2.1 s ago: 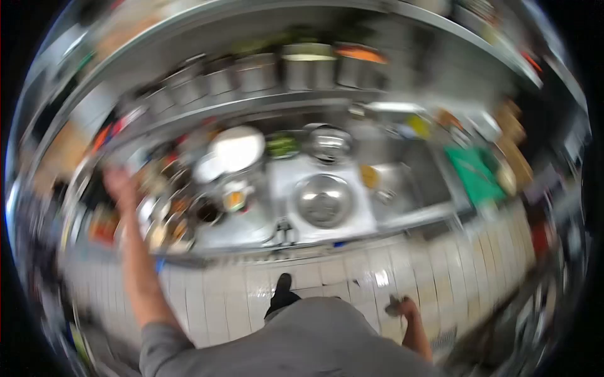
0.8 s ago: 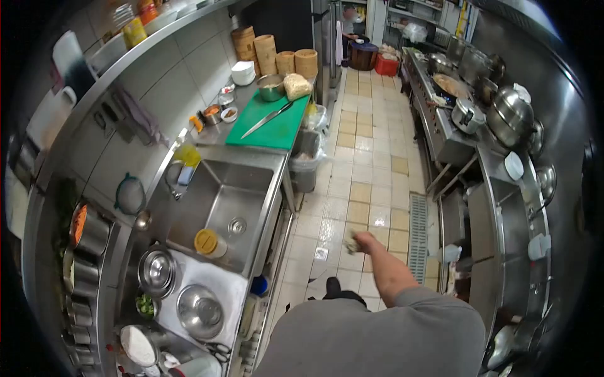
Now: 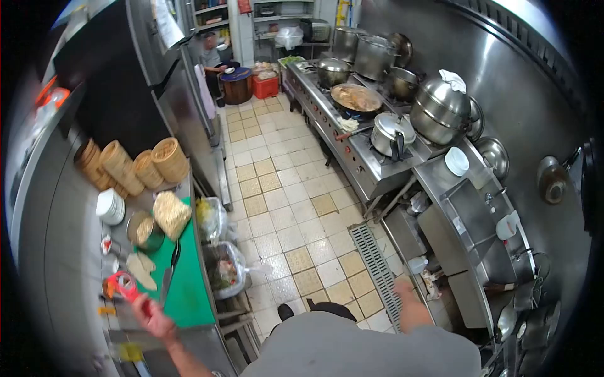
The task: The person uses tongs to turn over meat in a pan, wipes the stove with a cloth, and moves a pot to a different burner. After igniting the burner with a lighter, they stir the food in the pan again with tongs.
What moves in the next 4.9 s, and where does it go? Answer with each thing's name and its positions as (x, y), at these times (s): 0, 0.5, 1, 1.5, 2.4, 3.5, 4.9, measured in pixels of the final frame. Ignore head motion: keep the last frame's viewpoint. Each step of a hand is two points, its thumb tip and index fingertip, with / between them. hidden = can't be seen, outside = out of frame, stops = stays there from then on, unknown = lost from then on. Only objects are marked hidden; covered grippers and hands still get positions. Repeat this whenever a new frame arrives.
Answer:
red long-neck lighter: (124, 286) (282, 123) (282, 78) (309, 82) (311, 73) (308, 74) (298, 79)
left hand: (151, 300)/(145, 294) (278, 149)/(280, 145) (280, 92)/(280, 85) (304, 62)/(305, 66) (307, 62)/(308, 65) (308, 95)/(308, 95) (307, 95)/(307, 98)
right hand: (392, 282)/(395, 284) (358, 245)/(358, 245) (281, 88)/(278, 90) (307, 94)/(312, 95) (311, 82)/(314, 85) (310, 83)/(314, 84) (297, 89)/(303, 89)

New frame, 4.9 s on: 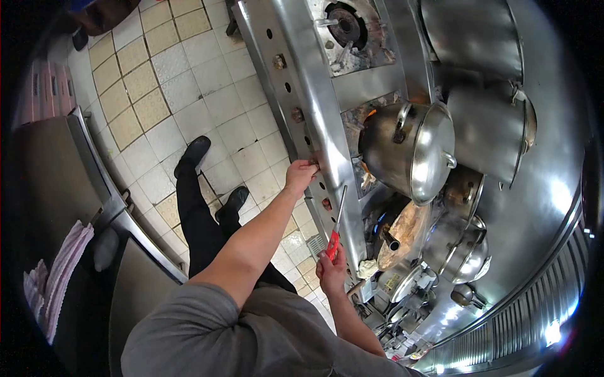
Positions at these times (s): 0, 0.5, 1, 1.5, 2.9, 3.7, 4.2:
red long-neck lighter: (334, 241) (330, 240) (353, 201) (347, 208) (324, 225) (308, 259) (230, 294)
gas stove knob: (313, 165) (325, 173) (329, 179) (328, 177) (318, 176) stops
left hand: (317, 164)/(310, 160) (307, 164)/(300, 157) (313, 161)/(311, 163) (314, 165)/(309, 164) (237, 144)/(235, 148) (141, 106)/(140, 105) (141, 137)/(136, 129)
right hand: (321, 252)/(331, 238) (317, 248)/(327, 236) (342, 206)/(353, 196) (335, 214)/(347, 203) (312, 235)/(320, 221) (300, 271)/(310, 256) (223, 296)/(229, 290)

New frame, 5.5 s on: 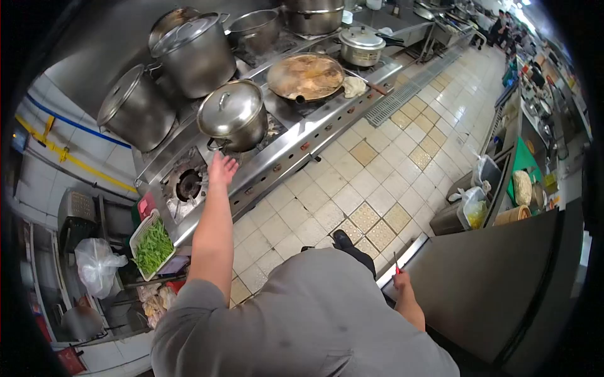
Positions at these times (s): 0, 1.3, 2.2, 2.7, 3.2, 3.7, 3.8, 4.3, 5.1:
red long-neck lighter: (397, 270) (399, 223) (436, 187) (434, 165) (477, 157) (493, 121) (499, 103) (507, 80) (546, 72)
left hand: (217, 148)/(222, 152) (258, 307)/(263, 315) (328, 254)/(322, 259) (339, 192)/(333, 197) (424, 110)/(420, 110) (434, 78)/(431, 80) (439, 74)/(436, 76) (501, 72)/(501, 76) (545, 72)/(545, 72)
right hand: (392, 272)/(395, 267) (395, 228)/(401, 227) (436, 188)/(436, 191) (430, 166)/(432, 166) (476, 158)/(477, 161) (495, 119)/(490, 123) (500, 101)/(496, 104) (507, 80)/(507, 83) (528, 88)/(528, 91)

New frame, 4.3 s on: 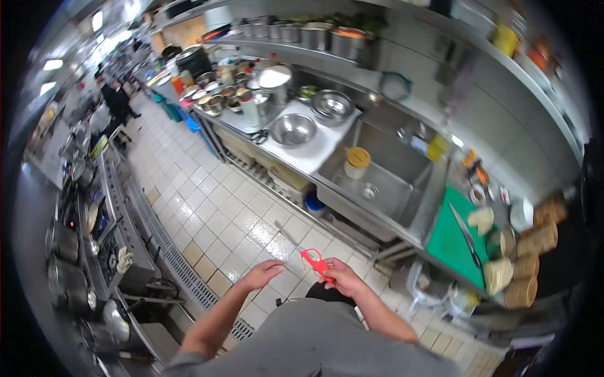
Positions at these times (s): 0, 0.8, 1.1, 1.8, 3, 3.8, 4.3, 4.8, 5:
red long-neck lighter: (314, 262) (209, 42) (225, 34) hidden hidden hidden hidden hidden hidden
left hand: (282, 267)/(284, 261) (210, 46)/(208, 43) (223, 38)/(221, 38) unknown
right hand: (325, 270)/(322, 262) (270, 137)/(274, 136) (280, 177)/(286, 181) unknown

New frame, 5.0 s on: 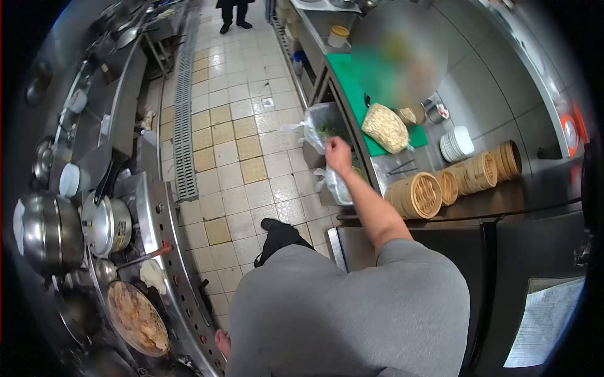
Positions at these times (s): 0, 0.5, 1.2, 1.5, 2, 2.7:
metal tongs: (401, 168) (350, 177) (199, 204) (127, 217) (109, 329) (121, 346)
left hand: (224, 329)/(226, 327) (243, 306)/(242, 308) (231, 366)/(229, 366) (180, 373)/outside (170, 366)/(166, 370) (172, 369)/(167, 373)
right hand: (327, 143)/(328, 141) (377, 162)/(380, 159) (339, 130)/(350, 121) (145, 205)/(143, 192) (109, 308)/(109, 306) (121, 326)/(121, 322)

